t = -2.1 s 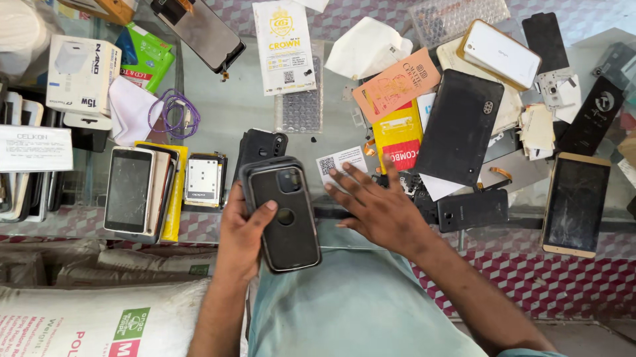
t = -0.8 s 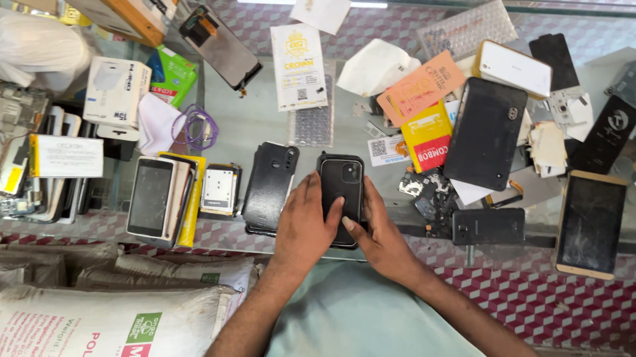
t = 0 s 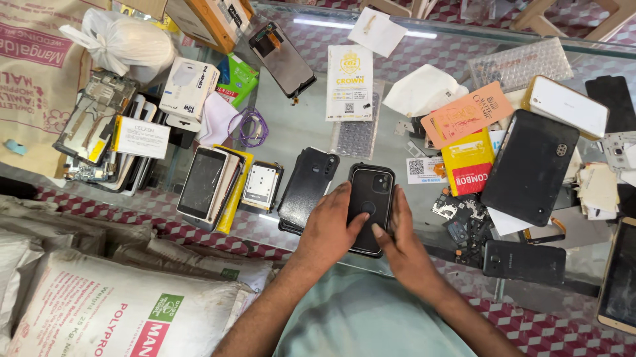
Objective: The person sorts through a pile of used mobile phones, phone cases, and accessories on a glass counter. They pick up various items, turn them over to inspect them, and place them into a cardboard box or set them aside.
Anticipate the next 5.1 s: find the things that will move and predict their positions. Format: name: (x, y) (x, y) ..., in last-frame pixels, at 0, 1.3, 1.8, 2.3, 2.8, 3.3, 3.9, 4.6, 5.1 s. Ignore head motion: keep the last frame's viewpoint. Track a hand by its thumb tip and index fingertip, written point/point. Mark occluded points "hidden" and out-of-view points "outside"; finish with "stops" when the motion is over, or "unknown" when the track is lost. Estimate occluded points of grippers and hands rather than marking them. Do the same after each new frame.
black tablet: (530, 167) (561, 149) (596, 184) (494, 200) (491, 227) (508, 215) (508, 210) (514, 211) (436, 189)
white phone back cover: (568, 106) (568, 106) (568, 106) (568, 106) (544, 93) (595, 137) (601, 190) (589, 180) (602, 178)
yellowed transparent phone case: (561, 113) (561, 113) (561, 113) (561, 113) (536, 98) (553, 127) (548, 120) stops
left hand: (365, 214)/(346, 181) (478, 232)/(474, 181) (510, 209)/(485, 183) (468, 216)/(459, 191) (461, 233)/(455, 204) (472, 226)/(470, 197) (468, 220)/(469, 193) (476, 221)/(468, 189) (416, 204)/(412, 180)
right hand: (376, 229)/(400, 187) (469, 193)/(546, 161) (509, 235)/(542, 204) (542, 222)/(559, 188) (532, 118)/(554, 77) (573, 139)/(578, 123) (626, 191)/outside (581, 210)/(615, 187) outside

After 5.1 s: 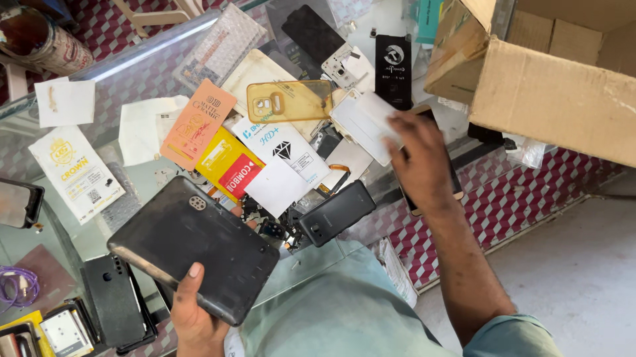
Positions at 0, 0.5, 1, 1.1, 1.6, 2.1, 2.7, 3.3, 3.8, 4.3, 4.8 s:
black tablet: (194, 250) (199, 255) (212, 254) (216, 250) (215, 245) (216, 249) (204, 270) (209, 268) (202, 267) (218, 265) (250, 266)
white phone back cover: (368, 126) (392, 87) (371, 134) stops
black screen protector with round logo: (394, 71) (394, 71) (394, 71) (394, 71) (394, 71) (394, 71) (393, 73) (370, 80) (378, 72) (339, 30) (357, 26)
plain black screen protector: (313, 35) (313, 35) (313, 35) (313, 35) (313, 35) (313, 35) (313, 35) (313, 35) (313, 35) (323, 38) (341, 47)
left hand: (197, 267)/(206, 233) (205, 273)/(212, 237) (218, 268)/(232, 235) (221, 266)/(233, 234) (229, 259)/(229, 222) (222, 270)/(234, 229) (209, 289)/(214, 244) (213, 283)/(218, 243) (207, 284)/(214, 240) (218, 273)/(221, 255) (246, 273)/(256, 263)
right hand: (386, 140)/(390, 119) (415, 126)/(416, 102) (383, 165)/(414, 127) (392, 182)/(435, 136) (422, 175)/(449, 144) (422, 172)/(448, 142) (380, 96)/(400, 68) (369, 88)/(382, 60) (378, 64)/(387, 59) (337, 57)/(364, 14) (349, 31)/(362, 10)

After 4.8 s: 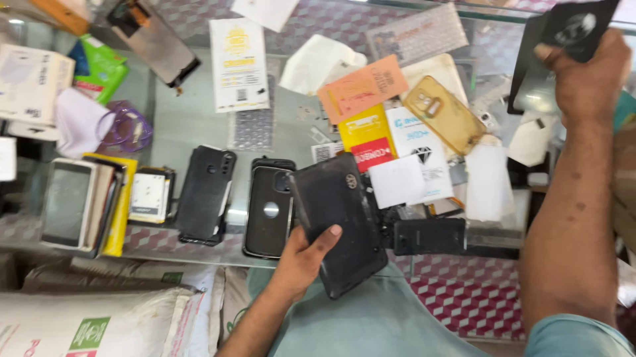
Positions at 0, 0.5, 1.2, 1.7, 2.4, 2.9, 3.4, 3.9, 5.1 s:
black tablet: (339, 224) (308, 203) (285, 194) (228, 210) (184, 201) (339, 217) (273, 180) (274, 194) (338, 204)
black screen protector with round logo: (564, 52) (622, 138) (554, 156) (458, 200) (486, 200) (511, 246) (423, 251) (444, 232) (455, 239)
plain black screen protector: (529, 64) (579, 138) (526, 161) hidden hidden hidden hidden hidden hidden
small black phone back cover: (429, 237) (429, 237) (429, 237) (429, 237) (429, 237) (429, 237) (409, 222) (409, 216) (416, 217)
white HD+ packet with diamond logo: (420, 154) (420, 154) (420, 154) (410, 155) (450, 156) (473, 158) stops
white square paper: (396, 181) (396, 181) (396, 181) (387, 182) (424, 187) (432, 170) stops
left hand: (336, 229)/(342, 224) (318, 214)/(321, 210) (293, 208)/(290, 196) (237, 230)/(224, 214) (174, 224)/(174, 210) (311, 219)/(317, 215) (264, 186)/(261, 180) (270, 205)/(265, 204) (328, 205)/(322, 189)
right hand: (539, 52)/(565, 39) (594, 125)/(628, 115) (525, 148)/(547, 139) (442, 193)/(453, 179) (472, 187)/(477, 178) (526, 234)/(523, 227) (430, 259)/(428, 246) (444, 229)/(447, 219) (442, 234)/(449, 218)

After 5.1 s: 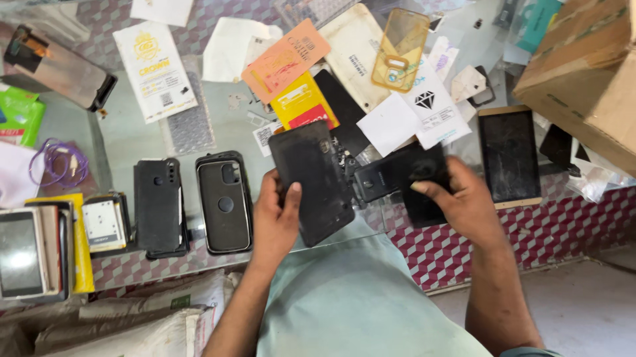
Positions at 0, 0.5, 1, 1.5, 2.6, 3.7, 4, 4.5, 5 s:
black tablet: (312, 182) (329, 163) stops
black screen protector with round logo: (425, 184) (402, 184) (400, 210) (369, 199) (414, 177) (417, 162) (415, 159) (401, 157) (401, 155)
small black phone back cover: (390, 176) (396, 183) (380, 221) (273, 232) (234, 189) (239, 178) (238, 180) (231, 190) (235, 192)
left hand: (297, 184)/(289, 170) (328, 197)/(286, 160) (365, 242)/(354, 193) (288, 243)/(265, 184) (268, 203)/(212, 193) (255, 187)/(212, 186) (242, 192)/(209, 192) (239, 227)/(204, 229) (234, 230)/(213, 232)
right hand: (415, 184)/(418, 167) (411, 189)/(415, 170) (407, 218)/(410, 209) (374, 195)/(367, 183) (411, 174)/(412, 156) (410, 159)/(412, 139) (410, 156)/(411, 137) (396, 150)/(399, 137) (395, 150)/(399, 136)

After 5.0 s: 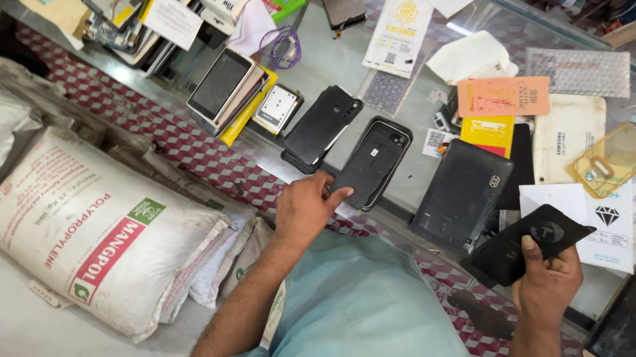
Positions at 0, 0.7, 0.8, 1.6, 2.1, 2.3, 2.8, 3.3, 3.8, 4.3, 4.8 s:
black screen protector with round logo: (528, 246) (521, 244) (519, 244) (518, 246) (518, 253) (517, 256) (522, 255) (522, 254) (553, 270) (511, 225) (483, 215)
small black phone back cover: (367, 167) (293, 123) (306, 126) (322, 121) (299, 100) (312, 109) (329, 127) (319, 129) (320, 129) (316, 145) (316, 145)
black phone back panels with fingerprint hole: (323, 126) (323, 126) (323, 126) (332, 115) (309, 93) (321, 104) (339, 124) (329, 124) (330, 123) (326, 136) (326, 136)
left hand: (348, 193)/(330, 182) (272, 144)/(270, 145) (283, 141)/(279, 142) (330, 147)/(303, 110) (312, 123)/(291, 93) (324, 135)/(301, 103) (339, 155)/(311, 108) (333, 155)/(303, 116) (339, 157)/(304, 116) (421, 223)/(413, 177) (451, 245)/(450, 224)
right hand: (526, 238)/(539, 229) (519, 235)/(532, 227) (518, 237)/(530, 228) (518, 239)/(530, 228) (514, 247)/(529, 238) (513, 249)/(528, 240) (519, 248)/(530, 239) (521, 247)/(532, 237) (563, 259)/(576, 258) (517, 218)/(530, 202) (472, 217)/(479, 199)

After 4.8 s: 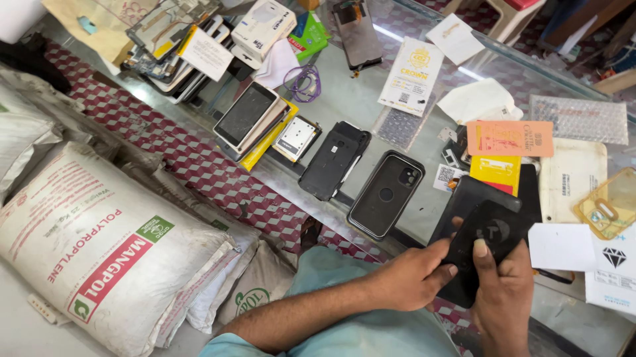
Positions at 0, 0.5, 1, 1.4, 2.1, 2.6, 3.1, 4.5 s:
black screen protector with round logo: (487, 243) (494, 263) (518, 266) (478, 263) (460, 246) (462, 230) (461, 229) (399, 170)
white battery with yellow edge: (207, 54) (207, 54) (207, 54) (207, 54) (202, 61) (211, 67) (212, 78) (205, 79)
left hand: (456, 270)/(455, 249) (458, 285)/(460, 255) (375, 196)/(375, 181) (189, 86)/(171, 80) (203, 77)/(185, 75) (201, 80)/(190, 73) (201, 86)/(192, 75) (146, 56)/(117, 24)
right hand: (476, 244)/(483, 227) (478, 266)/(471, 242) (510, 269)/(502, 247) (467, 265)/(472, 241) (451, 241)/(467, 231) (449, 229)/(462, 213) (446, 226)/(459, 214) (379, 180)/(390, 160)

